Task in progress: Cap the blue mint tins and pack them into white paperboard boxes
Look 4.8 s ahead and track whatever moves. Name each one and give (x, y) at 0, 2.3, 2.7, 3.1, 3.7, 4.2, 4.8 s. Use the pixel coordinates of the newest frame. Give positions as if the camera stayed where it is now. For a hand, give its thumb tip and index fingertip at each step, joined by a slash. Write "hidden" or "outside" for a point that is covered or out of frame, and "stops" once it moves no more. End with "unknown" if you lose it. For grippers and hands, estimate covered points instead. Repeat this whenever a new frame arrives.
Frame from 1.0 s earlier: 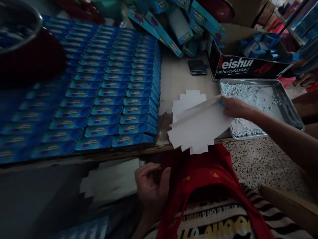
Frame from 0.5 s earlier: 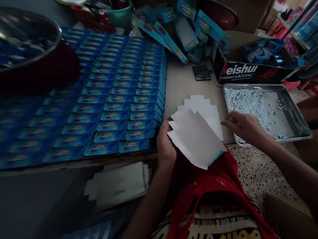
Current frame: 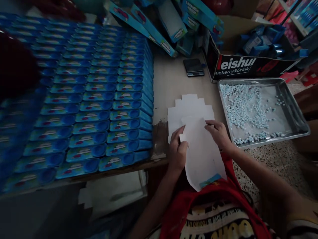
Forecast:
white and blue paperboard box blank: (203, 154) hidden (196, 132) (198, 132) (197, 133) (193, 139) (194, 130)
left hand: (187, 142)/(188, 128) (183, 154)/(180, 147) (197, 139)/(194, 144) (196, 140)/(191, 138) (190, 146)/(189, 145) (200, 116)/(203, 120) (190, 132)/(186, 134)

